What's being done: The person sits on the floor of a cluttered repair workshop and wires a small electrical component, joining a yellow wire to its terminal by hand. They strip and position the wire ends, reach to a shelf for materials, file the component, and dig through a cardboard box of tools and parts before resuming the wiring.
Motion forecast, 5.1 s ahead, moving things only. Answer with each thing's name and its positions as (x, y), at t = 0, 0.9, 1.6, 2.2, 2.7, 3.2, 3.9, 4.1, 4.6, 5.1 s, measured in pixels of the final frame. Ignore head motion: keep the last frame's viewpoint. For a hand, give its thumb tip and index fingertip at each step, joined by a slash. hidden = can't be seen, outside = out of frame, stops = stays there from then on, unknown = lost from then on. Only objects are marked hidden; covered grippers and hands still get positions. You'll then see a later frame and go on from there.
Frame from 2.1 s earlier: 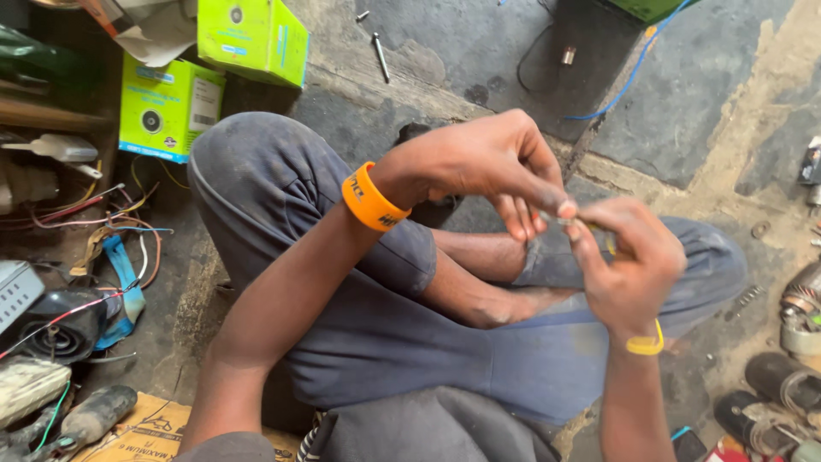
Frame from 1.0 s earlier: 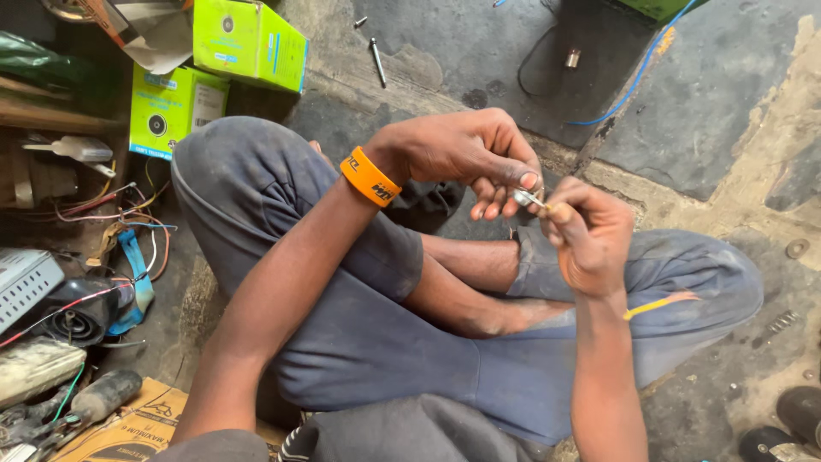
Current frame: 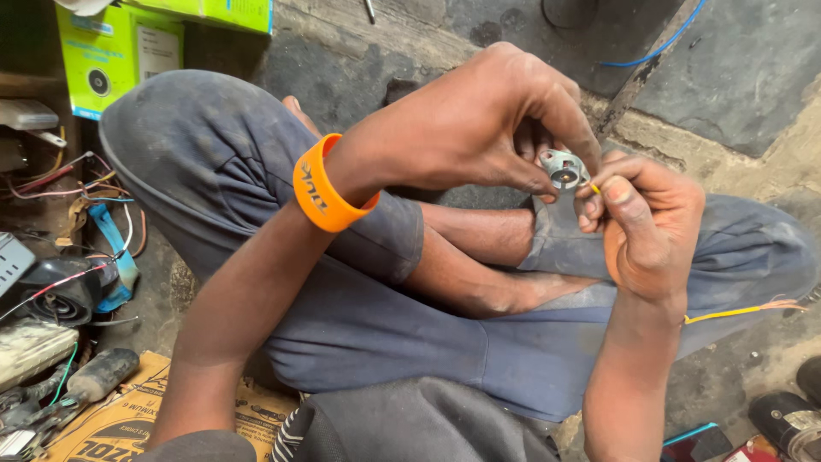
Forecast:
small silver metal socket: (563, 171) (569, 145) (567, 151) (565, 171) (574, 187) (579, 197) (574, 227) (567, 244) (571, 248) (578, 163)
yellow wire: (695, 320) (681, 299) (696, 304) (671, 300) (555, 297) (555, 288) (601, 329) (588, 281) (704, 411) (679, 333)
left hand: (551, 200)/(596, 166) (567, 169)/(549, 175) (593, 133)/(556, 169) (582, 143)/(564, 164) (559, 199)/(585, 181) (562, 211)/(574, 201) (555, 259)/(598, 242) (540, 271)/(591, 252) (593, 241)/(542, 249) (579, 194)/(584, 172)
right hand: (617, 183)/(591, 196) (583, 175)/(583, 163) (594, 162)/(595, 154) (589, 158)/(597, 155) (602, 200)/(571, 234) (592, 214)/(564, 228) (616, 249)/(561, 259) (607, 260)/(568, 294) (593, 257)/(598, 243) (652, 189)/(626, 230)

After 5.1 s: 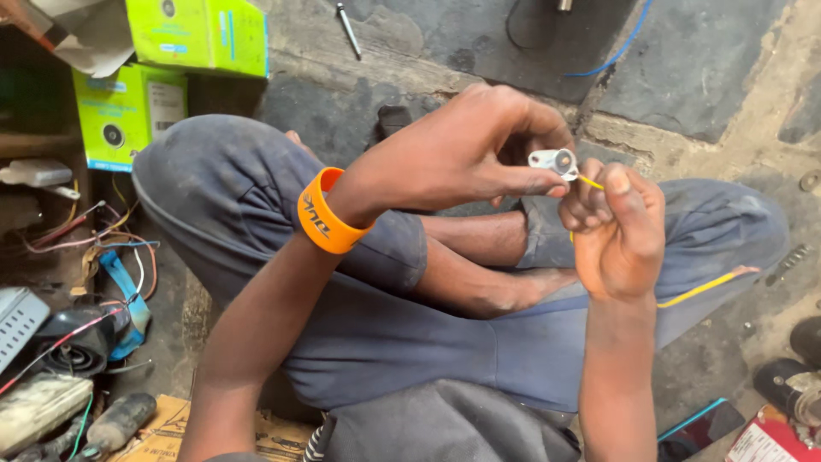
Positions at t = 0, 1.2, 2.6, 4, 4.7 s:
small silver metal socket: (555, 162) (585, 103) (595, 166) (593, 179) (593, 183)
yellow wire: (667, 304) (667, 277) (636, 221) (651, 337) (596, 305)
left hand: (560, 187)/(562, 169) (587, 137)/(599, 150) (585, 201)/(625, 144) (580, 202)/(598, 169) (582, 210)/(599, 171)
right hand: (623, 179)/(607, 218) (663, 95)/(635, 167) (654, 171)/(625, 183) (633, 205)/(605, 203) (610, 228)/(610, 213)

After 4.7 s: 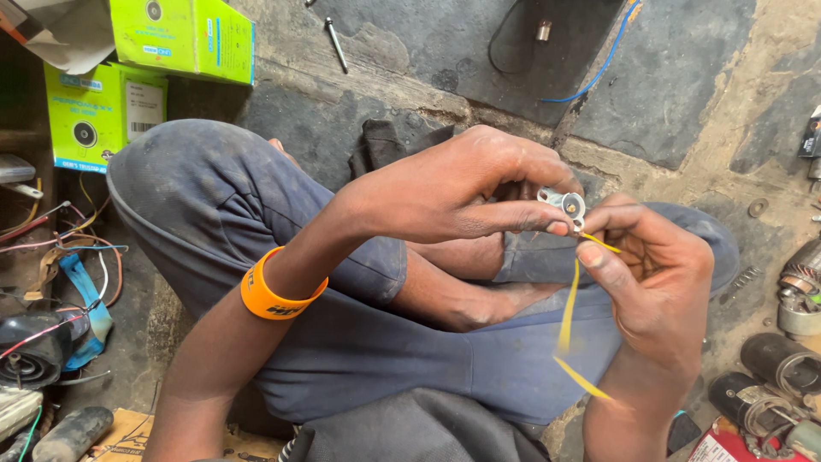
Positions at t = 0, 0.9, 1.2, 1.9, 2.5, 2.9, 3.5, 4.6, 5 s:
small silver metal socket: (566, 205) (568, 242) (568, 242) (543, 228) (559, 184) (560, 190) (563, 206) (559, 213) (560, 236)
yellow wire: (567, 321) (527, 290) (571, 355) (499, 295) (518, 272) (547, 315) (610, 370) (614, 364) (541, 389)
left hand: (556, 231)/(571, 194) (551, 256)/(542, 250) (562, 264)/(548, 250) (532, 252)/(565, 214) (550, 194)/(560, 202) (558, 206)/(557, 209) (554, 222)/(564, 200) (545, 235)/(579, 209) (543, 263)/(591, 235)
right hand: (580, 247)/(581, 233) (555, 242)/(581, 252) (579, 273)/(592, 259) (570, 242)/(555, 234) (575, 217)/(582, 198) (581, 212)/(574, 203) (599, 227)/(572, 221) (592, 227)/(564, 244) (613, 267)/(568, 288)

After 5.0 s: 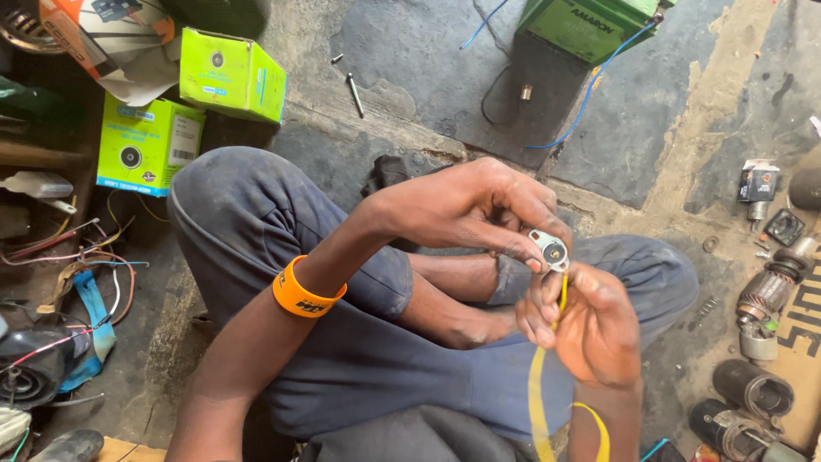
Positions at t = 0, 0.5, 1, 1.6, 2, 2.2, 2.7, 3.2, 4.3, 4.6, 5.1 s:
small silver metal socket: (550, 250) (559, 237) (557, 223) (555, 208) (556, 217) (552, 208) (551, 215) (548, 210) (543, 207) (531, 211) (535, 189)
yellow wire: (538, 391) (519, 344) (512, 343) (532, 321) (535, 322) (537, 320) (545, 316) (526, 323) (525, 274) (523, 261) hidden
left hand: (538, 271)/(574, 250) (547, 252)/(569, 234) (548, 236)/(565, 217) (552, 242)/(568, 209) (556, 238)/(572, 203) (550, 231)/(564, 203) (548, 230)/(563, 207) (544, 231)/(567, 199) (538, 224)/(558, 208) (525, 233)/(535, 212) (546, 200)/(514, 219)
right hand: (593, 280)/(556, 300) (576, 263)/(561, 264) (577, 254)/(562, 257) (586, 235)/(573, 235) (581, 237)/(568, 235) (572, 237)/(560, 235) (573, 232)/(566, 229) (574, 240)/(560, 234) (571, 210)/(549, 215) (544, 213)/(530, 214) (544, 199)/(551, 195)

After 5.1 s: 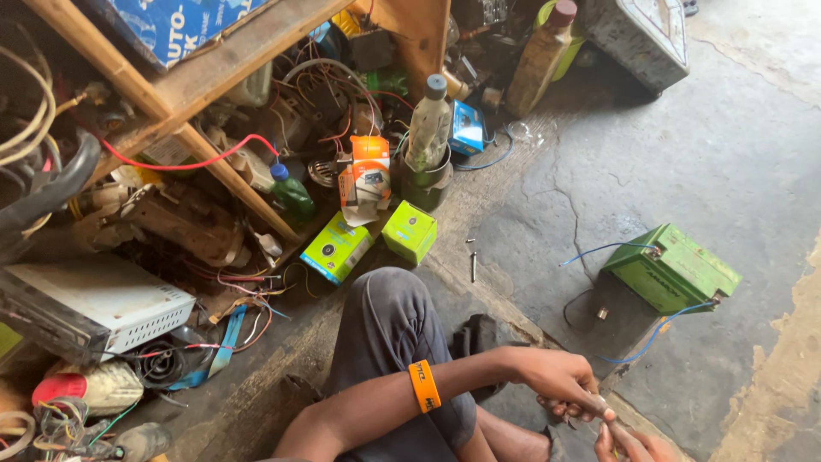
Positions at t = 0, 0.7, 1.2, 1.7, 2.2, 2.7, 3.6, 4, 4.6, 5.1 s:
small silver metal socket: (600, 403) (591, 394) (598, 410) (593, 403) (577, 400) (600, 396) (604, 360) (609, 355) stops
yellow wire: hidden hidden (605, 439) hidden hidden hidden (585, 438) (591, 431) (579, 428) (583, 433)
left hand: (610, 417)/(575, 423) (597, 407)/(582, 407) (589, 423)/(614, 413) (598, 416)/(572, 418) (576, 414)/(574, 406) (598, 406)/(598, 403) (611, 370)/(599, 371) (617, 370)/(606, 370) (623, 369)/(617, 366) (626, 371)/(619, 366)
right hand: (605, 422)/(613, 421) (593, 413)/(597, 407) (600, 408)/(588, 419) (589, 406)/(596, 398) (567, 406)/(570, 410) (583, 403)/(576, 412) (628, 375)/(615, 389) (637, 368)/(622, 375) (642, 369)/(630, 373) (639, 365)/(624, 381)

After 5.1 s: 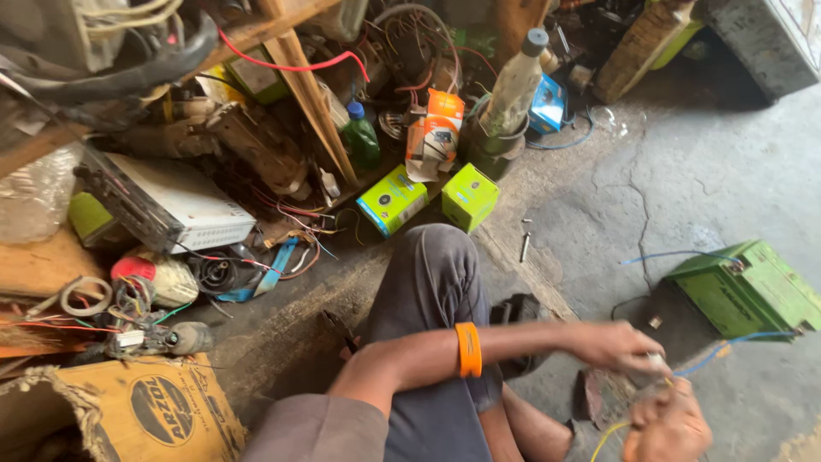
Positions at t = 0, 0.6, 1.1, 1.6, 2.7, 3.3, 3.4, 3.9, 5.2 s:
small silver metal socket: (655, 361) (652, 370) (644, 400) (647, 405) (644, 426) (639, 430) (638, 429) (638, 420) (635, 423)
yellow wire: (605, 436) outside outside outside outside outside outside outside outside
left hand: (671, 383)/(663, 378) (656, 394)/(646, 389) (649, 414)/(642, 406) (646, 424)/(649, 411) (641, 437)/(650, 418) (635, 447)/(637, 421) (634, 447)/(636, 421) (633, 435)/(634, 414) (631, 437)/(635, 415)
right hand: (685, 383)/(663, 396) (674, 406)/(658, 409) (680, 433)/(645, 442) (671, 433)/(645, 436) (695, 418)/(668, 453) (701, 449)/outside (703, 448)/outside (666, 443)/(649, 435) (654, 444)/(650, 438)

